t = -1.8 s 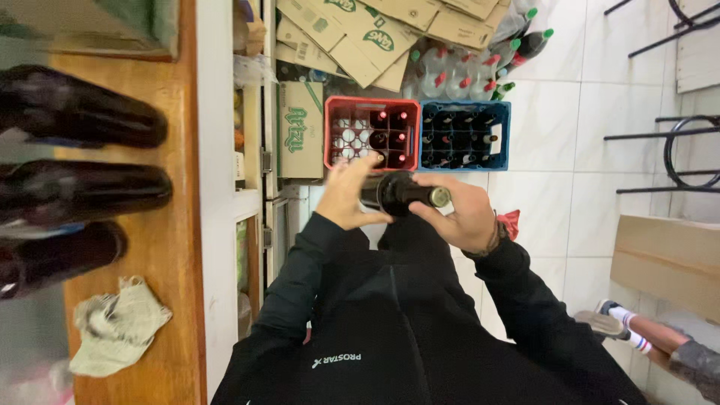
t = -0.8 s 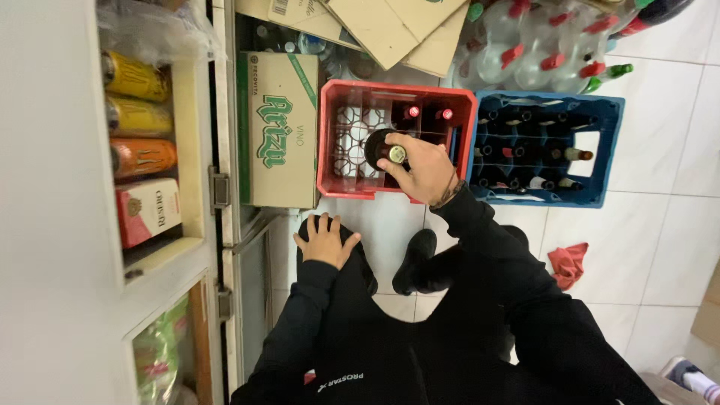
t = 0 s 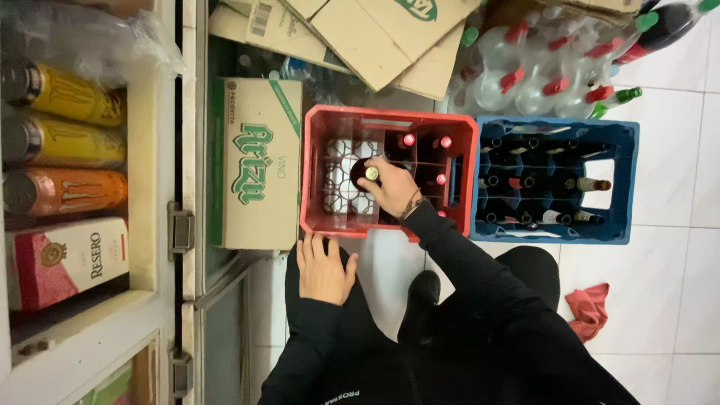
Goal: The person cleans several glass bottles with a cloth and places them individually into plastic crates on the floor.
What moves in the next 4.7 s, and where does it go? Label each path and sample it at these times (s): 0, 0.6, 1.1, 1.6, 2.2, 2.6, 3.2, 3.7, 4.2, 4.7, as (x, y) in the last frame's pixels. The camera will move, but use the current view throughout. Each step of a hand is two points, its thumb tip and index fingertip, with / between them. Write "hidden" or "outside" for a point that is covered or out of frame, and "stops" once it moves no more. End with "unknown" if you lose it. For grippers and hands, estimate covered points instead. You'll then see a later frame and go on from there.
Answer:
left hand: (354, 257)/(334, 237) (354, 259)/(334, 240) (344, 265)/(327, 247) outside/(359, 379) outside outside unknown
right hand: (360, 180)/(366, 163) (358, 188)/(363, 175) (360, 216)/(359, 191) (489, 368)/(488, 365) (521, 377)/(528, 376) outside/(429, 395) outside outside unknown

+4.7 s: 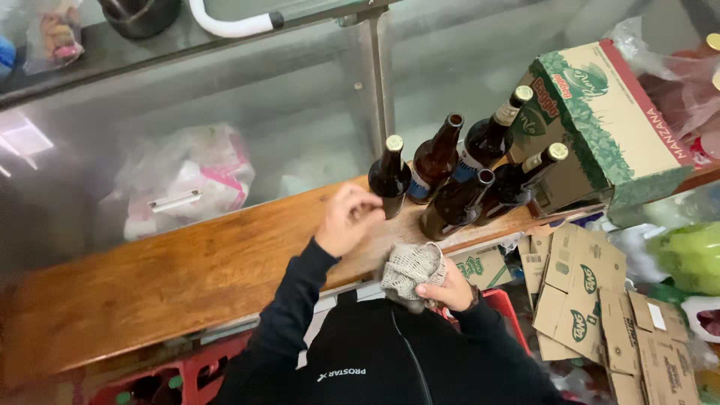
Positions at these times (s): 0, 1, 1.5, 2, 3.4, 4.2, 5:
gold-capped brown bottle with blue label: (389, 180) (401, 177) (358, 209) (300, 244) (268, 250) (274, 248) (274, 242)
off-white mesh cloth: (412, 271) (406, 257) (414, 250) (341, 228) (320, 247) (318, 236) (274, 237)
left hand: (383, 212)/(379, 202) (420, 156)/(403, 163) (362, 184)/(349, 204) (292, 228)/(287, 248) (217, 244)/(233, 246) (229, 247)/(245, 252) (241, 249)/(257, 224)
right hand: (412, 289)/(407, 263) (407, 255)/(407, 262) (404, 269)/(420, 244) (324, 256)/(338, 232) (318, 218)/(321, 210) (321, 221)/(302, 218) (282, 265)/(269, 221)

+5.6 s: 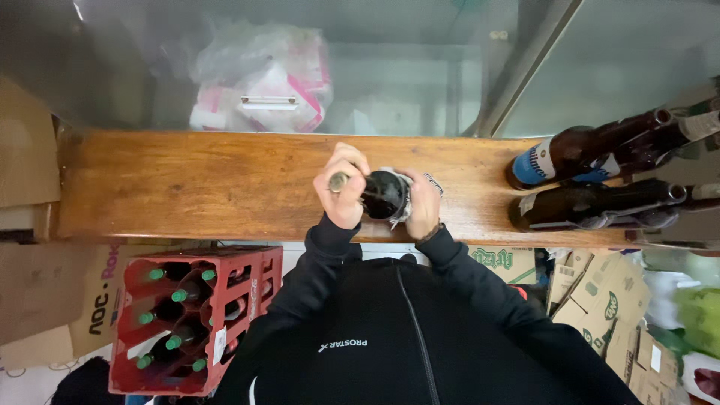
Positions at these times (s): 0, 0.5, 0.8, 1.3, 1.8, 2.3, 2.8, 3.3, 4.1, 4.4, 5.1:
off-white mesh cloth: (405, 197) (391, 185) (404, 193) (406, 202) (389, 178) (401, 203) (400, 202) (389, 180) (403, 202) (389, 221) (414, 229)
left hand: (360, 172)/(360, 187) (391, 186)/(379, 171) (333, 170)/(354, 151) (360, 172)/(359, 196) (395, 203)/(381, 179) (334, 175)/(338, 194) (368, 192)/(364, 195) (374, 184)/(369, 164) (349, 195)/(348, 200) (378, 197)/(375, 215) (310, 199)/(316, 211)
right hand: (419, 186)/(397, 171) (390, 213)/(394, 165) (406, 208)/(404, 174) (417, 190)/(395, 175) (388, 208)/(381, 166) (411, 203)/(401, 180) (413, 187)/(389, 173) (389, 208)/(388, 173) (410, 181)/(388, 172) (393, 192)/(367, 180) (413, 170)/(398, 174)

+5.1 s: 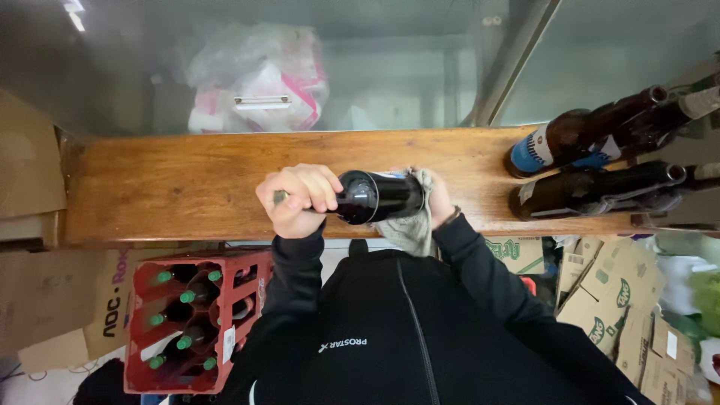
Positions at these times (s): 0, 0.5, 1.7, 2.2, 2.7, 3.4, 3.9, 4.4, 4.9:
gold-capped brown bottle with blue label: (362, 197) (407, 217) (566, 346) outside outside outside (588, 357) (551, 328) (536, 318)
off-white mesh cloth: (412, 223) (431, 210) (444, 184) stops
left hand: (298, 198)/(306, 209) (335, 216)/(340, 230) (541, 373)/(566, 325) outside/(532, 392) outside (502, 371)/(513, 346) (451, 316)/(454, 299) (456, 313)/(464, 297) (458, 313)/(469, 298)
right hand: (408, 164)/(394, 168) (432, 175)/(434, 179) (442, 304)/(490, 260) (448, 365)/(526, 368) outside outside (549, 350)/(566, 353) (527, 322)/(541, 323) (520, 311)/(530, 312)

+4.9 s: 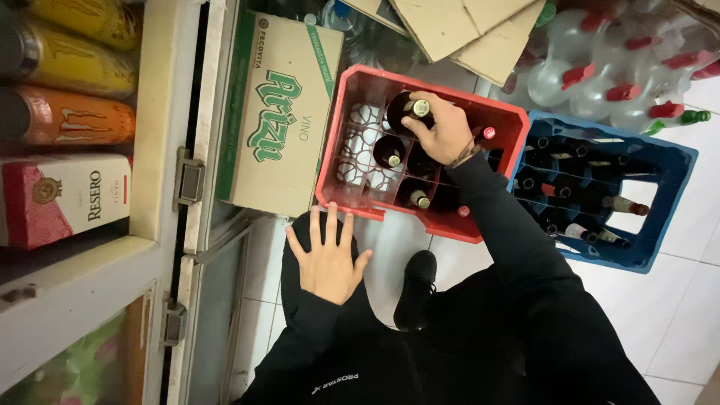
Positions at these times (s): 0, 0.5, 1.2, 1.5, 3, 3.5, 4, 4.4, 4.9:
gold-capped brown bottle with blue label: (406, 111) (403, 115) (398, 119) (397, 120) (392, 125) (392, 125) (392, 125) hidden hidden
left hand: (369, 250)/(348, 216) (369, 251)/(349, 216) (373, 252)/(353, 217) (373, 251)/(353, 218) (367, 379)/(345, 332) outside/(337, 403) outside outside outside
right hand: (403, 116)/(411, 93) (399, 119)/(405, 96) (395, 124)/(400, 104) (395, 125)/(404, 107) (456, 360)/(454, 337) (520, 384)/(512, 361) (453, 349)/(442, 323) outside unknown

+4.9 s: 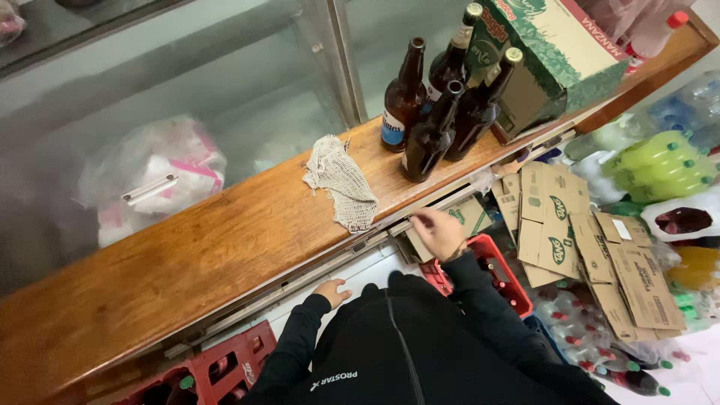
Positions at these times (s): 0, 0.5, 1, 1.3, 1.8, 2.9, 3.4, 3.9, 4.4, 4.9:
uncapped brown glass bottle: (430, 139) (430, 139) (427, 143) (423, 154) (351, 183) (222, 214) (208, 213) (212, 209) stops
off-white mesh cloth: (341, 182) (341, 182) (341, 182) (341, 182) (341, 182) (335, 176) (276, 194) (257, 189) (287, 188) (253, 194)
left hand: (355, 290)/(346, 281) (370, 267)/(363, 264) (376, 236)/(371, 251) (375, 198)/(373, 199) (326, 244)/(326, 174) (199, 217)/(214, 235) (209, 203)/(219, 222) (208, 200)/(217, 216) (190, 208)/(203, 208) (216, 203)/(215, 196)
right hand: (411, 219)/(413, 213) (426, 171)/(466, 132) (414, 176)/(445, 132) (418, 184)/(438, 143) (368, 214)/(366, 167) (349, 167)/(350, 163) (284, 208)/(292, 218) (263, 213)/(266, 216) (293, 188)/(289, 193) (254, 222)/(260, 205)

